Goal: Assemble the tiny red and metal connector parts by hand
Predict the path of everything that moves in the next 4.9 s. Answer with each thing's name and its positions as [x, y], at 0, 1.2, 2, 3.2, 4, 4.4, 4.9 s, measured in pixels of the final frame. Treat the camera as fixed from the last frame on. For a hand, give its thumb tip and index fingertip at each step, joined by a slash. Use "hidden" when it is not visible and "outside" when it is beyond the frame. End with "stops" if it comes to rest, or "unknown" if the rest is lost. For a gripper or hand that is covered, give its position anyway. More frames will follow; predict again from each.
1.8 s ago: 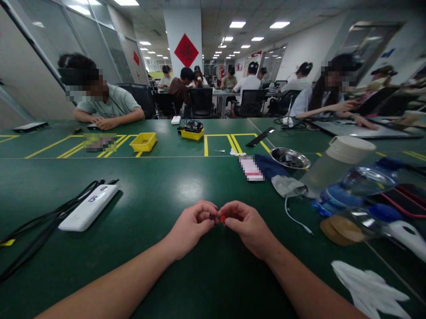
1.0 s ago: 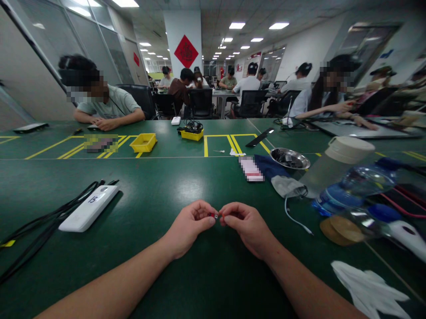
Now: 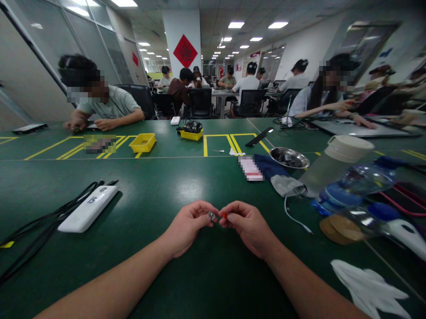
right hand: [226, 216]/[224, 214] [226, 218]/[223, 215] [225, 219]/[222, 216] [223, 220]/[223, 215] [220, 224]/[223, 224] [215, 233]/[213, 219] [219, 222]/[215, 215]

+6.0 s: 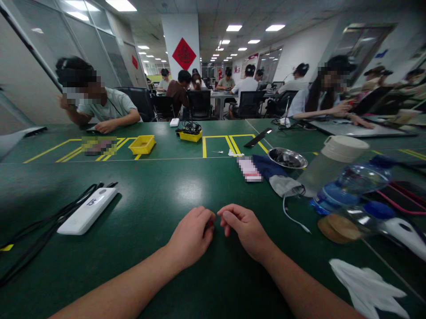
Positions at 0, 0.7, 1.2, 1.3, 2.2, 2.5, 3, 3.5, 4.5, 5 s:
small red-orange plastic connector piece: hidden hidden hidden hidden hidden [197, 213] hidden hidden hidden [212, 215]
small metal and dark red connector body: [191, 201] [174, 188] [157, 188] [159, 188] [176, 187] [205, 196] [215, 205] [224, 218] [223, 215] [223, 213]
left hand: [210, 227]/[215, 225] [156, 190]/[157, 189] [163, 190]/[163, 186] [152, 188]/[152, 186] [157, 176]/[170, 173] [194, 190]/[203, 186] [209, 201]/[216, 196] [203, 220]/[208, 220] [215, 220]/[215, 214] [211, 211]/[216, 214]
right hand: [223, 213]/[219, 217] [222, 214]/[217, 219] [221, 216]/[216, 221] [221, 217]/[216, 222] [222, 214]/[217, 221] [224, 212]/[220, 221] [227, 210]/[224, 216] [225, 222]/[223, 219] [224, 215]/[222, 214] [228, 209]/[223, 208]

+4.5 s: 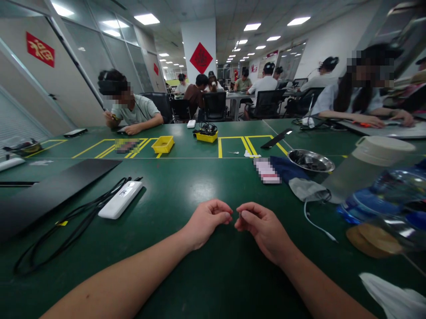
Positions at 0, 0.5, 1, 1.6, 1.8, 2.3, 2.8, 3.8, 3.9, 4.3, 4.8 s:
left hand: [231, 217]/[231, 212] [228, 208]/[233, 212] [224, 202]/[232, 210] [227, 211]/[230, 211] [227, 210]/[230, 211] [230, 214]/[232, 213] [231, 218]/[231, 213] [230, 215]/[232, 213] [231, 217]/[232, 213] [230, 216]/[231, 213] [229, 213]/[232, 212]

